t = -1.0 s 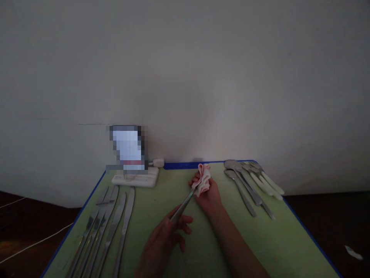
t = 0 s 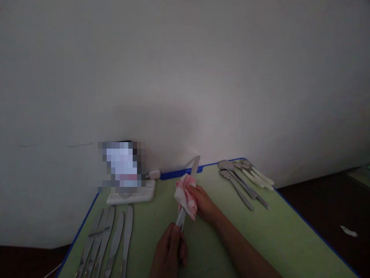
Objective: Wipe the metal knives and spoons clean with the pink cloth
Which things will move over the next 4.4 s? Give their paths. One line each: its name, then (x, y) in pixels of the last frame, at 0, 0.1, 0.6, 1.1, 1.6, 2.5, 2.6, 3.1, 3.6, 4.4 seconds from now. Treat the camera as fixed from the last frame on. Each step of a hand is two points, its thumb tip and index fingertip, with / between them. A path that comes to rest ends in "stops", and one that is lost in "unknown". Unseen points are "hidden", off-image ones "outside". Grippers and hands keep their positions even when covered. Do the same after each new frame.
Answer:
pink and white cloth: (186, 195) (185, 196) (186, 199) (185, 202) (183, 197) (183, 200) stops
left hand: (179, 223)/(183, 242) (180, 223)/(184, 240) (187, 223)/(187, 239) (189, 226)/(190, 246) (182, 216)/(185, 231) (188, 221)/(189, 237) (188, 222)/(190, 238) (189, 220)/(189, 237) (190, 221)/(190, 240) (190, 222)/(190, 245)
right hand: (185, 183)/(180, 191) (184, 184)/(181, 193) (185, 187)/(181, 193) (182, 194)/(181, 198) (182, 186)/(180, 192) (180, 195)/(180, 196) stops

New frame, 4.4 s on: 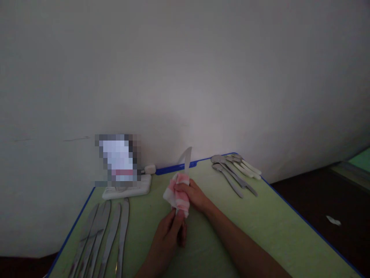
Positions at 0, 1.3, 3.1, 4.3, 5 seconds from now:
metal table knife: (183, 188) (183, 188) (186, 193) (185, 190) (185, 199)
pink and white cloth: (177, 193) (178, 192) (184, 185) hidden (183, 185)
left hand: (184, 208)/(184, 229) (186, 209)/(185, 230) (186, 213)/(189, 229) (186, 209)/(185, 211) (189, 223)/(189, 215)
right hand: (175, 186)/(175, 188) (175, 183)/(176, 188) (185, 168)/(179, 181) unknown

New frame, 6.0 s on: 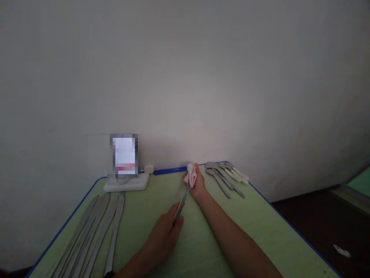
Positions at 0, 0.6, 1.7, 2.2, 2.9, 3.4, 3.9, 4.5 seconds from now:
pink and white cloth: (191, 175) (188, 176) (193, 176) (194, 176) (183, 178) (186, 177) (191, 175) (184, 178)
left hand: (181, 216)/(186, 205) (182, 218)/(185, 206) (180, 210)/(182, 197) (180, 210)/(183, 200) (182, 208)/(185, 205) (184, 216)/(186, 203) (181, 216)/(187, 199) (184, 231)/(193, 217)
right hand: (196, 161)/(192, 168) (191, 162)/(188, 168) (195, 164)/(190, 165) (196, 163)/(191, 165) (185, 164)/(178, 170) (188, 163)/(181, 167) (194, 164)/(188, 166) (186, 164)/(180, 169)

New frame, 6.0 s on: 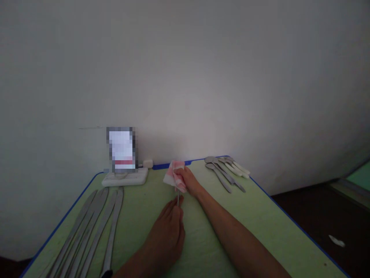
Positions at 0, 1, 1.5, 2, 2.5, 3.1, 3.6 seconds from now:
metal table knife: (178, 193) (185, 193) (181, 193) (184, 193) (182, 193) (178, 193) (188, 194)
pink and white cloth: (175, 175) (188, 170) (181, 171) (189, 170) (182, 171) (176, 177) (191, 172)
left hand: (179, 220)/(187, 207) (177, 229)/(187, 222) (177, 226)/(185, 226) (178, 226)/(185, 227) (177, 226)/(186, 224) (176, 226)/(187, 217) (184, 229)/(194, 224)
right hand: (175, 171)/(174, 171) (191, 158)/(186, 162) (183, 160)/(179, 167) (190, 158)/(186, 163) (184, 159)/(181, 164) (176, 164)/(174, 176) (192, 159)/(188, 165)

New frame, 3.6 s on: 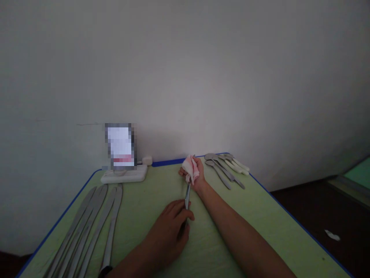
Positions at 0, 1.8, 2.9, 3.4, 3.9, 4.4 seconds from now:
metal table knife: (188, 190) (183, 176) stops
pink and white cloth: (191, 168) hidden (181, 175) stops
left hand: (184, 225)/(194, 220) (185, 201)/(186, 208) (179, 199)/(183, 206) (178, 198)/(182, 206) (180, 206)/(182, 206) (177, 200)/(181, 206)

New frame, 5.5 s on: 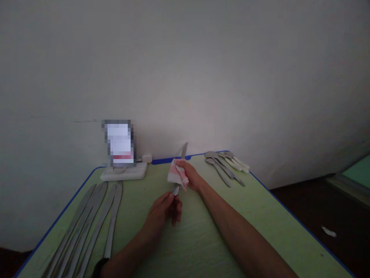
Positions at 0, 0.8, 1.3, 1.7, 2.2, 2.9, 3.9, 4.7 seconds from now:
metal table knife: (180, 171) (182, 166) (181, 166) (182, 167) (178, 168) (177, 170) (179, 166) (176, 165)
left hand: (177, 192)/(178, 200) (176, 191)/(174, 200) (178, 192)/(177, 185) (179, 195)/(171, 177) (181, 195)/(173, 178) (181, 197)/(172, 177) (177, 196)/(174, 180) (171, 191)/(169, 179)
right hand: (177, 162)/(175, 167) (175, 163)/(175, 168) (174, 161)/(175, 170) (176, 158)/(174, 169) (173, 161)/(172, 170) (172, 162)/(172, 173) stops

